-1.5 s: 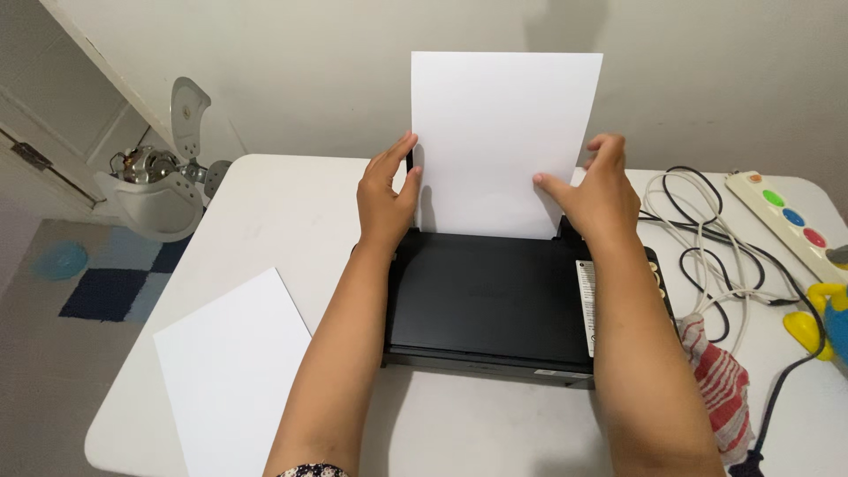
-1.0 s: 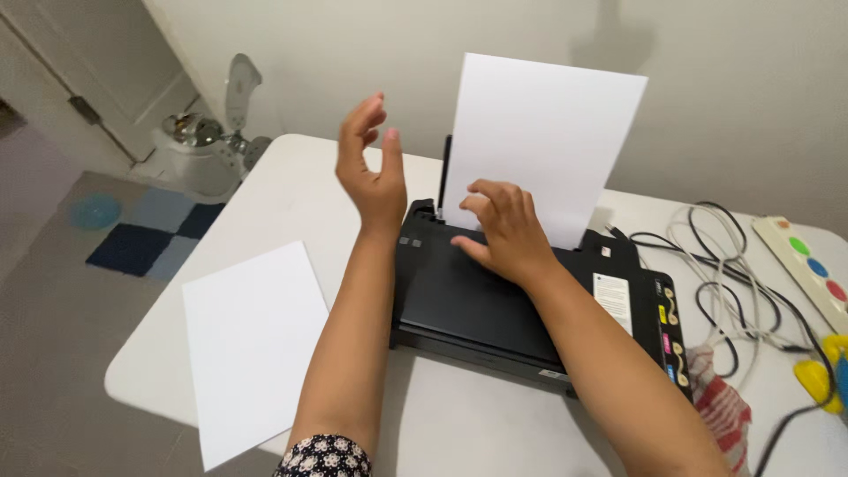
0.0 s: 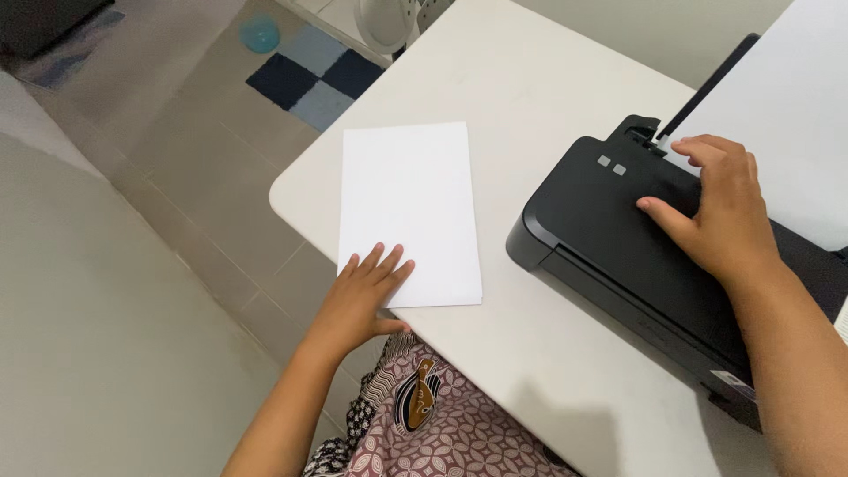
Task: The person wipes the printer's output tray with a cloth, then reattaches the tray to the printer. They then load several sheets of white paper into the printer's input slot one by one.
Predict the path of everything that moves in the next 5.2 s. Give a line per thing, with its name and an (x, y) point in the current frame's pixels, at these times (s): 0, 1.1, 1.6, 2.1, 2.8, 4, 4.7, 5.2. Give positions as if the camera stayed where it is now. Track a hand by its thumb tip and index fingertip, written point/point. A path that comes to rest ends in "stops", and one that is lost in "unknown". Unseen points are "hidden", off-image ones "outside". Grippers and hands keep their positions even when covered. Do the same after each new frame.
white paper sheet: (408, 215) (838, 145) outside outside outside outside outside (837, 120)
left hand: (406, 336)/(415, 259) (646, 235)/(716, 208) (801, 63)/outside (754, 92)/(796, 41) (744, 112)/(778, 53) (741, 110)/(759, 70) (728, 119)/(726, 102) (794, 33)/(786, 13)
right hand: (642, 207)/(676, 146) outside outside outside outside (838, 248)/outside (847, 267)/outside (831, 242)/outside

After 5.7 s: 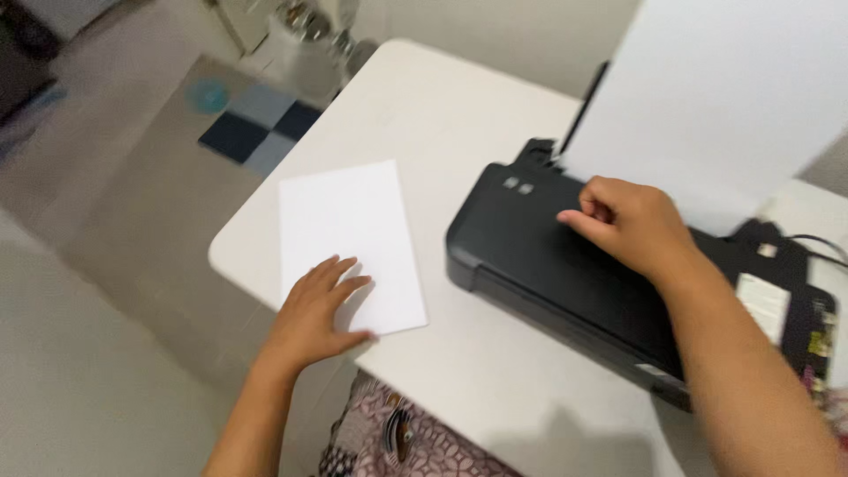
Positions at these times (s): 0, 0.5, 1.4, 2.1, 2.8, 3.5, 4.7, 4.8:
white paper sheet: (348, 248) (341, 259) (503, 153) (703, 74) (734, 83) (727, 102) (698, 123) (698, 122)
left hand: (370, 342)/(369, 275) (337, 360)/(352, 306) (493, 282)/(535, 256) (586, 200)/(573, 115) (615, 92)/(629, 16) (625, 102)/(637, 41) (619, 105)/(624, 72) (618, 107)/(622, 75)
right hand: (567, 221)/(600, 218) (556, 229)/(583, 229) (642, 190)/(630, 131) (812, 158)/(830, 135) (807, 166)/(834, 162) (758, 193)/(795, 185) (736, 198)/outside (714, 210)/(838, 164)

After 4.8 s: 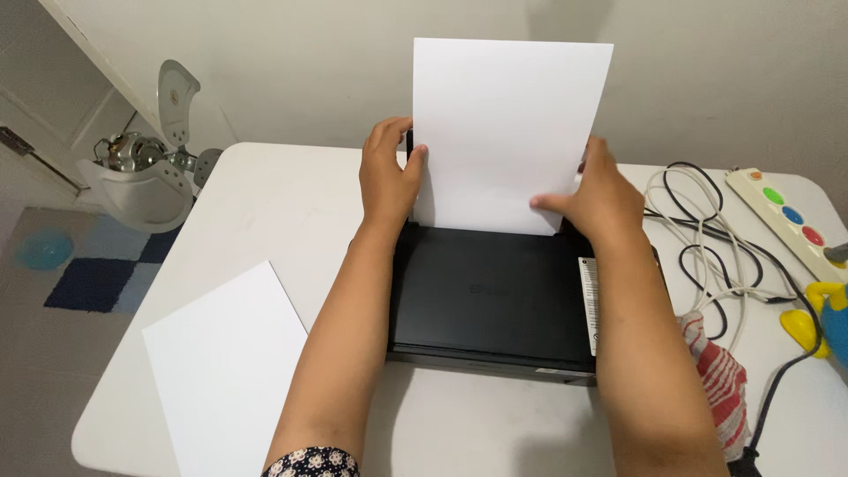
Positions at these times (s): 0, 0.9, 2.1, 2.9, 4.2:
white paper sheet: (228, 374) (228, 374) (240, 358) (196, 334) (500, 100)
left hand: (423, 150)/(415, 125) (471, 182)/(465, 155) (284, 445)/(265, 402) (125, 386)/(137, 382) (410, 137)/(398, 99)
right hand: (528, 202)/(587, 143) (472, 193)/(514, 123) (402, 259)/(397, 236) (403, 257)/(398, 234) (559, 133)/(562, 117)

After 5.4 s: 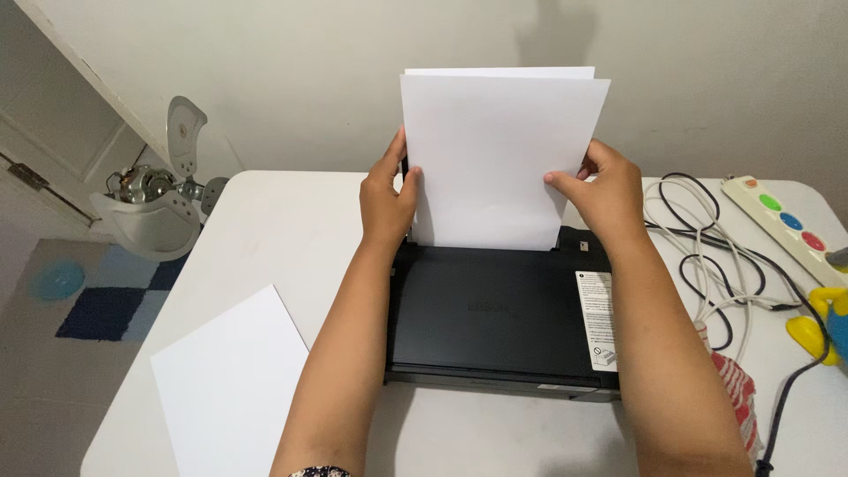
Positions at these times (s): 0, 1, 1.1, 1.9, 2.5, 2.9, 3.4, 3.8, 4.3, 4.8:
white paper sheet: (232, 395) (232, 395) (232, 395) (232, 395) (224, 392) (217, 390) (128, 371) (437, 220) (477, 185) (466, 121)
left hand: (416, 168)/(404, 126) (419, 169)/(398, 123) (425, 163)/(404, 122) (314, 421)/(294, 382) (292, 467)/(266, 422) (270, 462)/(265, 440) (129, 440)/(127, 431) (397, 310)/(410, 288) (384, 142)/(306, 103) (398, 153)/(374, 122)
right hand: (547, 178)/(565, 159) (543, 173)/(583, 130) (526, 171)/(584, 117) (418, 283)/(400, 231) (423, 275)/(404, 222) (424, 275)/(404, 223) (421, 276)/(404, 225) (468, 216)/(464, 185) (543, 151)/(540, 153) (535, 168)/(547, 161)

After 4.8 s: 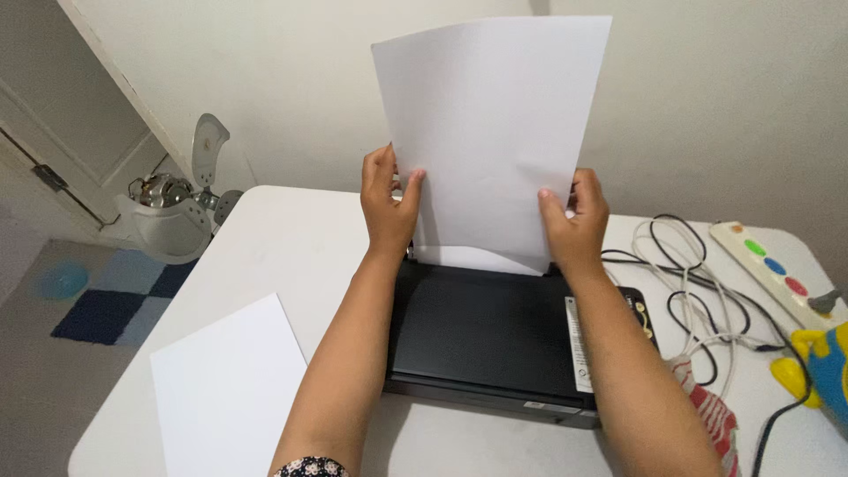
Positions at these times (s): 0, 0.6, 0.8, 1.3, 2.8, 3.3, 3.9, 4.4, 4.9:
white paper sheet: (488, 143) (495, 152) (497, 153) (496, 165) (482, 164) stops
white paper sheet: (232, 395) (232, 395) (232, 395) (232, 395) (232, 395) (232, 395) (232, 395) (225, 379) (212, 379)
left hand: (422, 169)/(403, 140) (423, 180)/(406, 136) (426, 183)/(411, 140) (432, 197)/(414, 152) (428, 172)/(410, 143) (306, 260)/(292, 241) (307, 472)/(283, 408) (294, 459)/(278, 420) (268, 443)/(264, 437)
right hand: (544, 191)/(556, 185) (546, 195)/(556, 183) (546, 199)/(554, 186) (539, 218)/(554, 206) (527, 203)/(567, 196) (436, 276)/(441, 254) (432, 275)/(428, 257) stops

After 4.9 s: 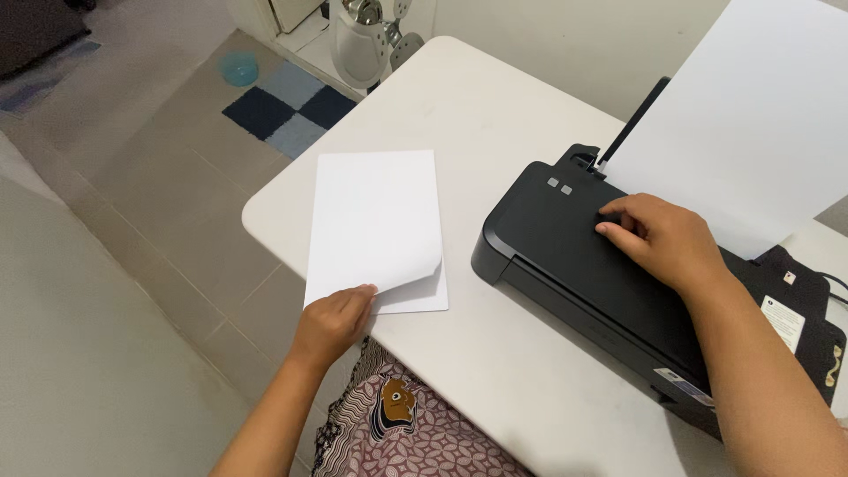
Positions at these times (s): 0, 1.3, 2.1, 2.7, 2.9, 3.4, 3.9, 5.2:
white paper sheet: (375, 225) (703, 115) (840, 107) (812, 125) (815, 120) (777, 144) (758, 154) (760, 145)
left hand: (370, 298)/(369, 292) (605, 250)/(629, 209) (656, 122)/(667, 95) (656, 127)/(661, 101) (654, 127)/(659, 101) (654, 130)/(654, 109) (651, 129)/(654, 111) (528, 170)/(512, 123)
right hand: (601, 232)/(604, 215) (739, 192)/(766, 162) outside (810, 203)/outside (805, 202)/(846, 192) (808, 204)/outside (788, 215)/(831, 215) (693, 194)/(772, 182)

